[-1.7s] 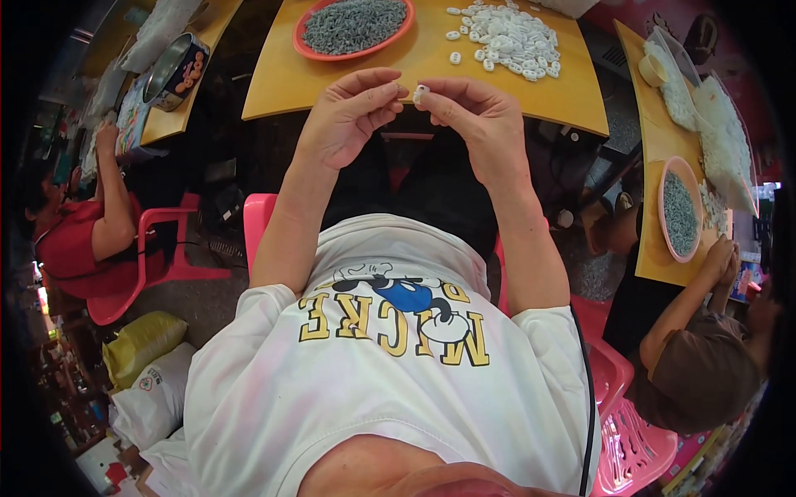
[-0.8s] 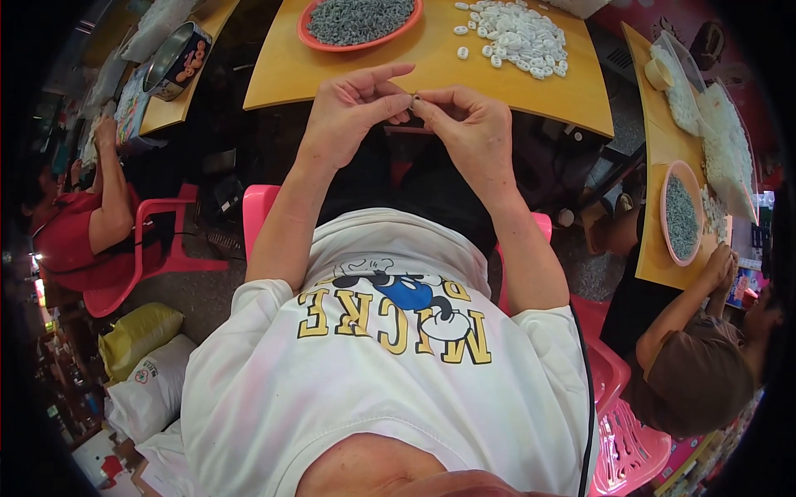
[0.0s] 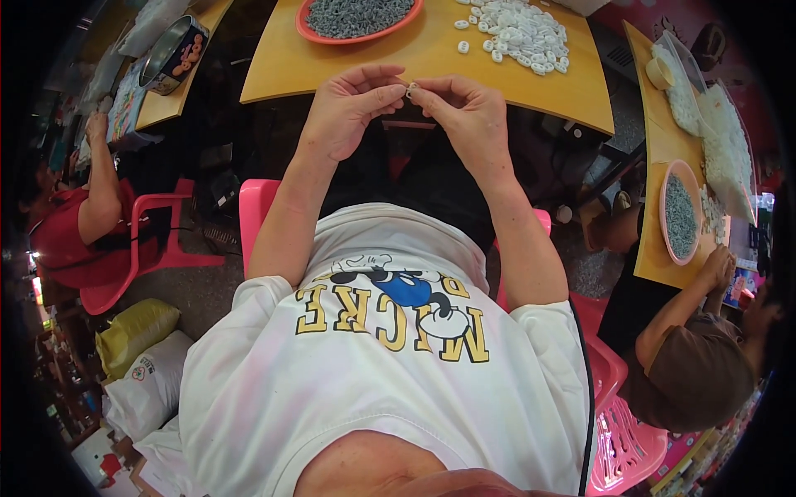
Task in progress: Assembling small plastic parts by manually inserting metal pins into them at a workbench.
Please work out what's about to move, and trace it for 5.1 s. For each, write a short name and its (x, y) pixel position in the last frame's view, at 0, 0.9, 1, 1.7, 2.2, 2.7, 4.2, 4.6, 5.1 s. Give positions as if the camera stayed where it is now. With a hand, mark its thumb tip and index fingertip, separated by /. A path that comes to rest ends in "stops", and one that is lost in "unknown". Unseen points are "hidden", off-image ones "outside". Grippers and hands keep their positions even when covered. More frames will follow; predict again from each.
left hand: (391, 86)/(399, 71) (394, 94)/(400, 72) (396, 95)/(401, 69) (391, 83)/(400, 77) (394, 89)/(400, 90) (400, 86)/(410, 87) (392, 87)/(400, 84) (378, 88)/(384, 85) (384, 95)/(397, 85)

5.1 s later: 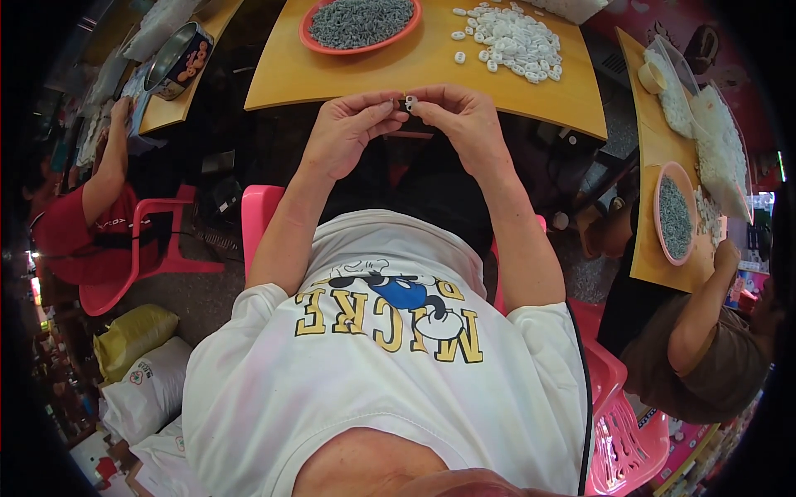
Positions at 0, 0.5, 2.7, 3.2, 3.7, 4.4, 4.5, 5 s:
white oval plastic piece: (409, 103) (407, 106) (395, 103) (407, 98) (545, 60) (439, 76) (421, 92) (419, 100)
white oval plastic piece: (460, 57) (460, 57) (460, 57) (460, 57) (463, 56) (392, 82) (389, 82) (408, 83)
left hand: (385, 104)/(397, 94) (392, 113)/(402, 103) (388, 101)/(395, 107) (376, 92)/(383, 94) (460, 61)/(452, 43) (379, 83)/(394, 69) (375, 86)/(389, 70) (389, 88)/(402, 74)
right hand: (419, 104)/(411, 96) (416, 107)/(408, 100) (404, 111)/(402, 102) (410, 103)/(408, 94) (551, 64)/(557, 57) (449, 82)/(446, 73) (436, 92)/(433, 83) (428, 103)/(426, 97)

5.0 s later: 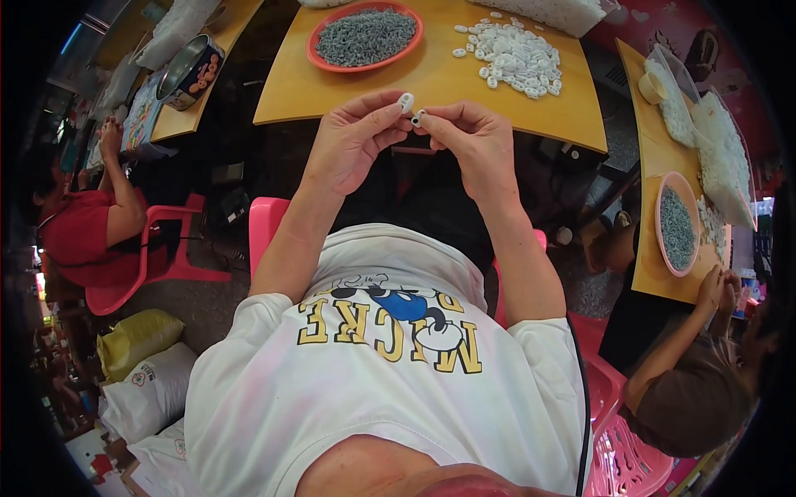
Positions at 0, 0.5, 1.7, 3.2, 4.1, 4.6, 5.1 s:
white oval plastic piece: (418, 118) (415, 120) (415, 121) (408, 122) (402, 124) stops
white oval plastic piece: (405, 102) (403, 102) (402, 105) (402, 114) (397, 117) (394, 125) (397, 124)
left hand: (389, 107)/(402, 92) (390, 108)/(399, 94) (393, 111)/(398, 96) (392, 118)/(398, 104) (395, 137)/(397, 106) (393, 139)/(396, 114) (397, 133)/(399, 115)
right hand: (427, 120)/(425, 114) (423, 120)/(422, 115) (423, 120)/(422, 116) (415, 123)/(413, 99) (412, 132)/(406, 106) stops

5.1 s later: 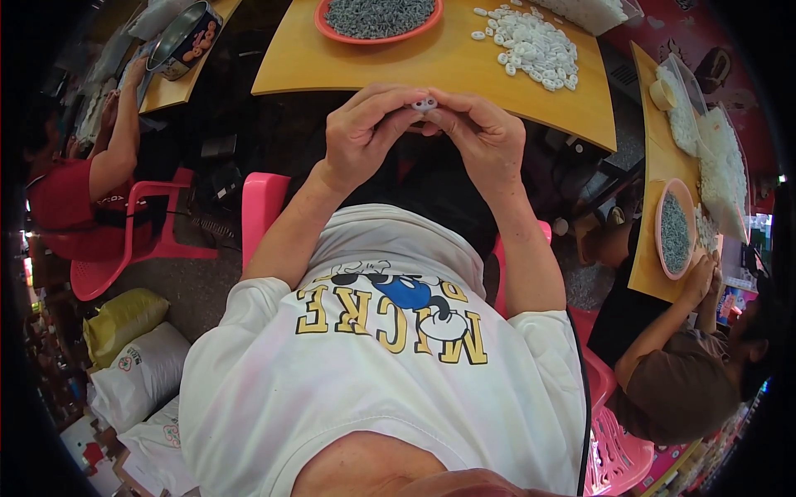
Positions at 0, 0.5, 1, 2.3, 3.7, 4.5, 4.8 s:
white oval plastic piece: (424, 107) (414, 89) (422, 99) hidden hidden hidden hidden
white oval plastic piece: (424, 102) (414, 84) (422, 94) hidden hidden hidden hidden
white oval plastic piece: hidden hidden hidden (509, 57) (488, 62) (449, 86) (455, 85)
left hand: (416, 112)/(422, 92) (399, 88)/(406, 76) (408, 98)/(417, 89) outside (476, 65)/(485, 53) (446, 86)/(446, 86) (444, 86)/(446, 84)
right hand: (435, 116)/(430, 90) (466, 85)/(460, 63) (429, 111)/(427, 84) (534, 64)/(517, 56) (497, 67)/(483, 65) (455, 94)/(452, 96) (461, 89)/(458, 88)

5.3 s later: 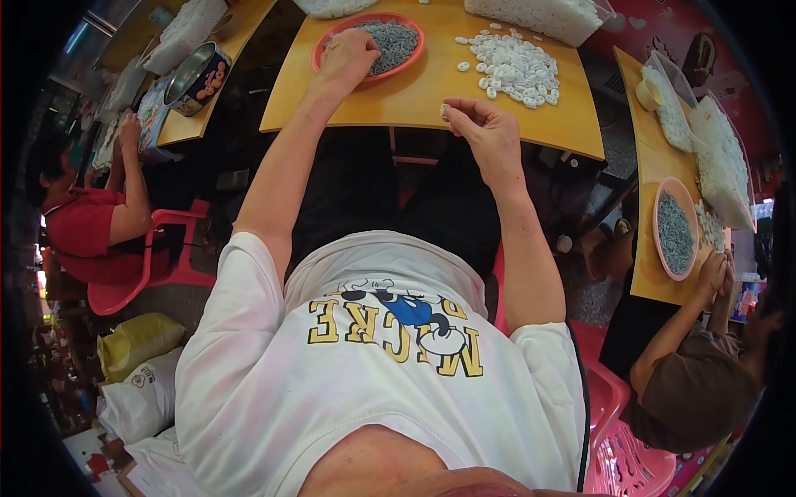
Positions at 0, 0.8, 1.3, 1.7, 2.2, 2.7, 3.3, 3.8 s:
white oval plastic piece: (444, 111) (438, 112) (436, 113) (435, 113) (429, 116) (425, 122) stops
pinch of gray metal pins: hidden (374, 65) (369, 37) (387, 65) (417, 114) (417, 119) stops
left hand: (375, 53)/(371, 50) (361, 59)/(370, 58) (357, 30)/(361, 27) (348, 31)/(350, 28) (400, 110)/(406, 99) (402, 119)/(407, 106) (406, 125)/(409, 104) (401, 121)/(412, 109)
right hand: (449, 111)/(446, 105) (444, 112)/(440, 105) (444, 114)/(439, 108) (441, 114)/(436, 108) (440, 118)/(436, 113) (433, 124)/(431, 120) (426, 128)/(427, 124) (433, 122)/(429, 117)

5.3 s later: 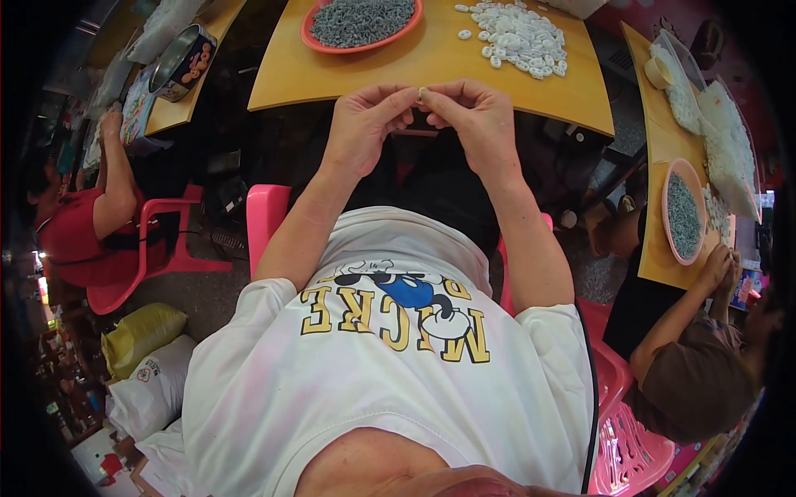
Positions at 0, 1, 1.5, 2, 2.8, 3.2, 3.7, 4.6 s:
white oval plastic piece: (422, 94) (549, 66) (509, 78) (478, 33) (471, 35) (461, 41) (464, 46) (459, 49)
white oval plastic piece: (464, 34) (464, 34) (454, 42) (448, 20) (456, 28) (454, 28) (458, 33) (460, 38)
left hand: (405, 90)/(413, 87) (459, 29)/(453, 21) (448, 44)/(453, 45) (438, 22)/(450, 19) (441, 28)/(452, 28) (439, 30)/(449, 28) (445, 36)/(453, 32) (447, 43)/(456, 37)
right hand: (430, 93)/(428, 89) (558, 69)/(559, 63) (517, 80)/(517, 72) (485, 38)/(484, 30) (478, 37)/(482, 31) (469, 40)/(474, 35) (473, 46)/(476, 41) (466, 49)/(472, 47)

